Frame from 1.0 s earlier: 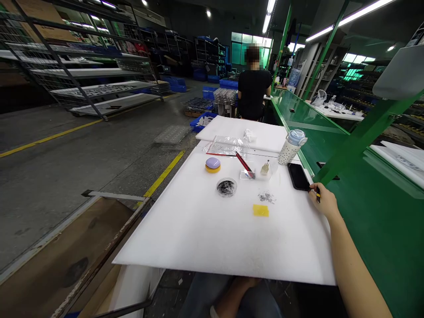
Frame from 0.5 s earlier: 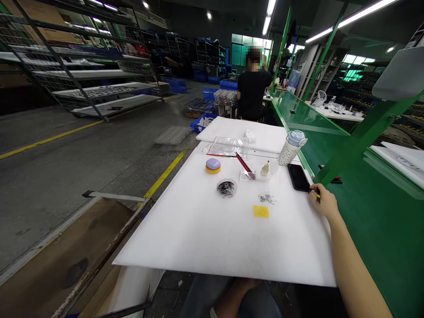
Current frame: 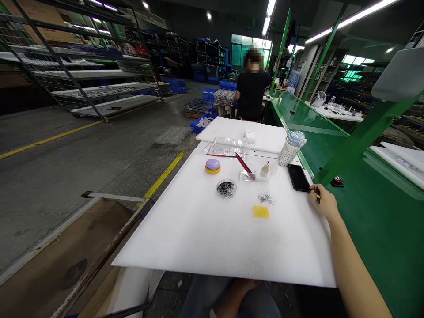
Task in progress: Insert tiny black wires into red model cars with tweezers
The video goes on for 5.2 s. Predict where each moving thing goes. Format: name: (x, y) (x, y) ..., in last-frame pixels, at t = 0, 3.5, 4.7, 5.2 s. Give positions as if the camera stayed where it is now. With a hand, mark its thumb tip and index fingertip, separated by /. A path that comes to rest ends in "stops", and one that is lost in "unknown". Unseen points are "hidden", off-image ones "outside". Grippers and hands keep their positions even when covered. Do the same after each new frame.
black tweezers with yellow band: (317, 195) (403, 204) (352, 293) (293, 221)
red model car on black base: (337, 182) (337, 182) (314, 239) (248, 250)
right hand: (310, 193)/(310, 190) (388, 191)/(378, 189) (323, 256)/(338, 256) (274, 205)/(269, 201)

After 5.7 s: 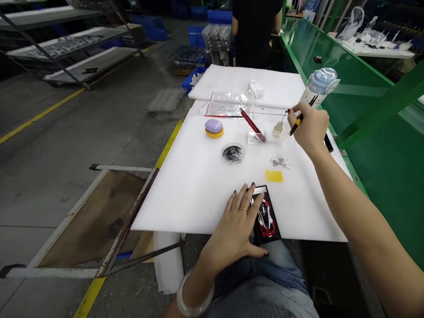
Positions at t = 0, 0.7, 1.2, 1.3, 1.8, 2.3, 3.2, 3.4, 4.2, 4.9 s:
black tweezers with yellow band: (299, 119) (290, 121) (314, 207) (312, 209) (310, 210) (335, 145) (319, 148) (310, 140) (306, 145) (310, 147)
red model car on black base: (266, 215) (266, 216) (265, 216) (265, 217) (264, 217) (265, 218) (267, 209) (270, 205) stops
thin glue applicator needle: (284, 117) (280, 121) (280, 211) (280, 211) (279, 211) (329, 119) (283, 121) stops
left hand: (265, 257)/(263, 196) (271, 253)/(260, 193) (271, 249)/(261, 195) (270, 249)/(261, 195) (271, 249)/(260, 196) (268, 247)/(262, 199) (280, 250)/(262, 194) (283, 242)/(264, 194) (281, 247)/(263, 194) (282, 250)/(263, 195)
right hand: (289, 112)/(288, 114) (282, 115)/(280, 118) (293, 191)/(306, 207) (291, 194)/(302, 209) (289, 192)/(301, 209) (319, 120)/(319, 136) (296, 144)/(297, 141) (288, 145)/(294, 150) (287, 153)/(294, 153) (287, 153)/(298, 155)

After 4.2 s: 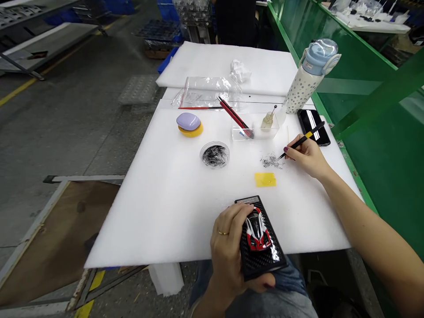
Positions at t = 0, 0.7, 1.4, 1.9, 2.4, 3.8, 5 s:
black tweezers with yellow band: (302, 140) (308, 142) (307, 183) (313, 210) (303, 229) (298, 228) (313, 222)
left hand: (276, 292)/(253, 208) (278, 292)/(252, 209) (280, 293)/(254, 210) (279, 293)/(249, 209) (280, 298)/(251, 213) (280, 298)/(251, 213) (286, 295)/(254, 213)
right hand: (280, 150)/(289, 149) (281, 150)/(293, 152) (279, 183)/(288, 185) (292, 206)/(303, 212) (284, 227)/(293, 233) (279, 227)/(289, 234) (300, 222)/(305, 220)

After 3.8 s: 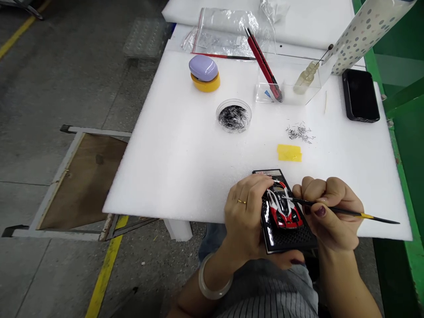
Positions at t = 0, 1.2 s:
black tweezers with yellow band: (341, 210) (368, 206)
right hand: (314, 205)/(324, 214) (350, 204)/(350, 203)

